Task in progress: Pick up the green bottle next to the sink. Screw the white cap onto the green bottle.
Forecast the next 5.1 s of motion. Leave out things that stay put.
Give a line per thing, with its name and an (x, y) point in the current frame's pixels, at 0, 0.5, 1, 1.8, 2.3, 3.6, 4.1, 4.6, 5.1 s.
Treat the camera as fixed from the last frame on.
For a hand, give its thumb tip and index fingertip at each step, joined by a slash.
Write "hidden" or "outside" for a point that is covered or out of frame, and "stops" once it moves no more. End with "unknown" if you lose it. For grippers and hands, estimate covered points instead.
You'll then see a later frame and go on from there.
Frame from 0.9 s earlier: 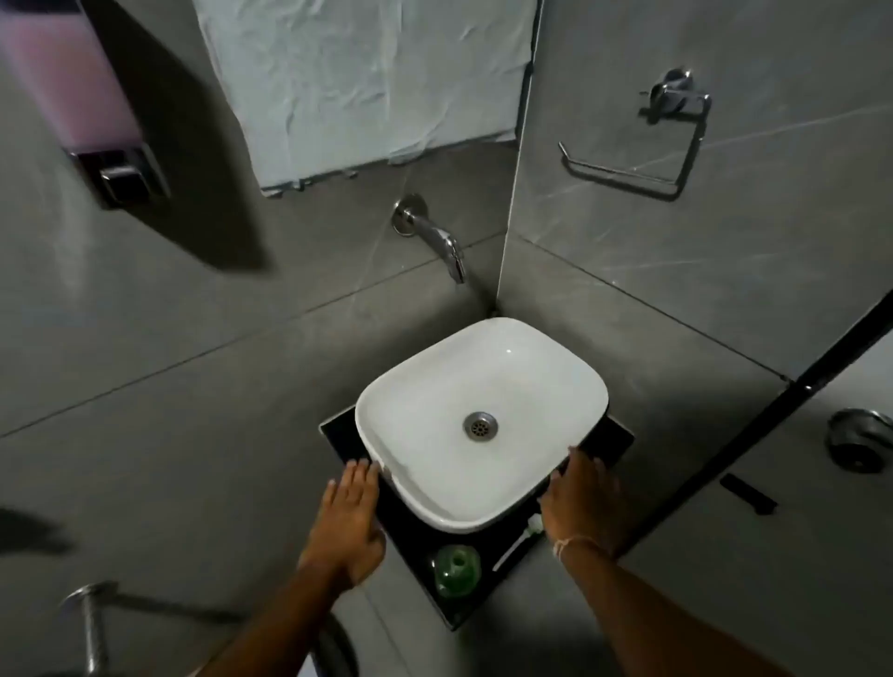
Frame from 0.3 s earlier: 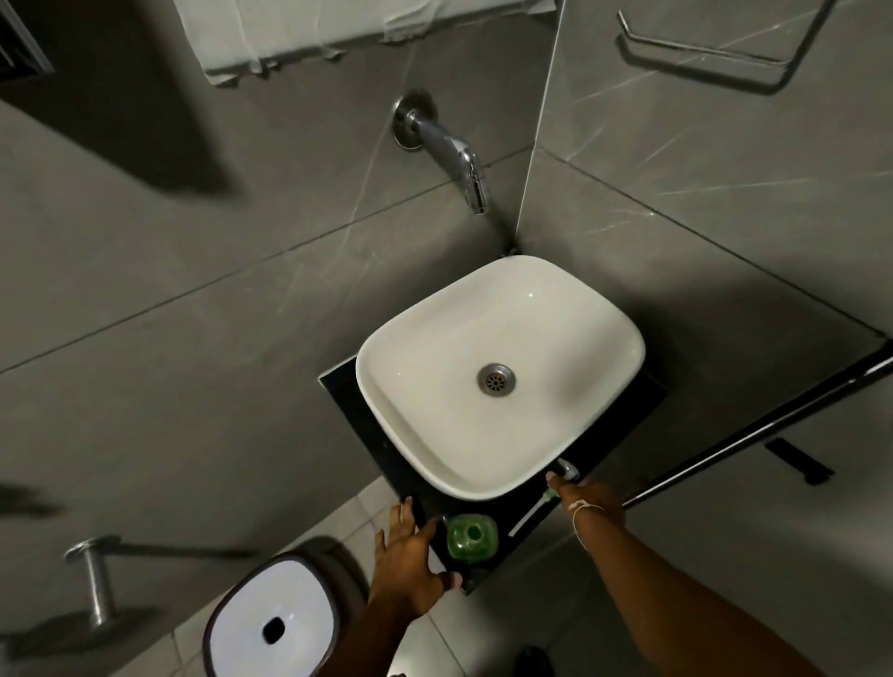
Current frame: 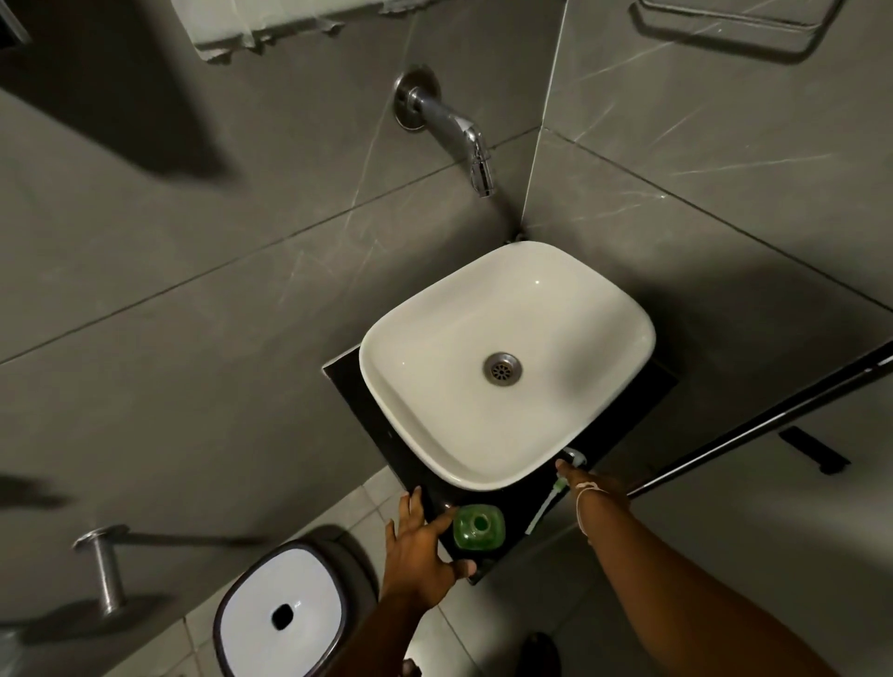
white pump cap with tube: (565, 476) (585, 473) (494, 507) (480, 521) stops
left hand: (477, 565)/(461, 505) (476, 558)/(461, 511) (477, 558)/(463, 507) (472, 554)/(456, 520) (475, 554)/(455, 515) (477, 554)/(455, 515) (467, 555)/(456, 524) (473, 555)/(454, 519) (472, 556)/(456, 515)
right hand: (554, 463)/(577, 493) (586, 469)/(585, 474) (483, 520)/(500, 502) (453, 537)/(491, 526) (462, 543)/(484, 510) (467, 540)/(481, 518) (453, 540)/(483, 528) (473, 532)/(480, 503) (461, 540)/(490, 535)

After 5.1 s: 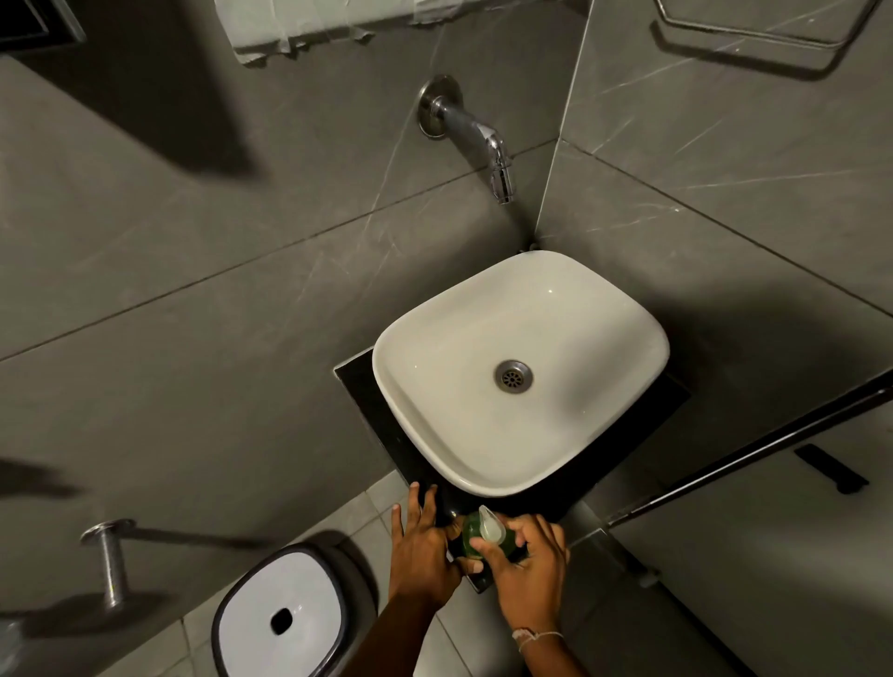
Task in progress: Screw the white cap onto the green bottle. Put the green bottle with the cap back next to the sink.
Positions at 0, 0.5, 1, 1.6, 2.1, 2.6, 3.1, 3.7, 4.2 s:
right hand: (470, 545)/(500, 541) (463, 540)/(512, 546) (459, 544)/(493, 521) (461, 542)/(500, 534) (466, 545)/(493, 523) (471, 542)/(486, 514) (475, 551)/(492, 529) (468, 550)/(491, 517) (481, 558)/(489, 512)

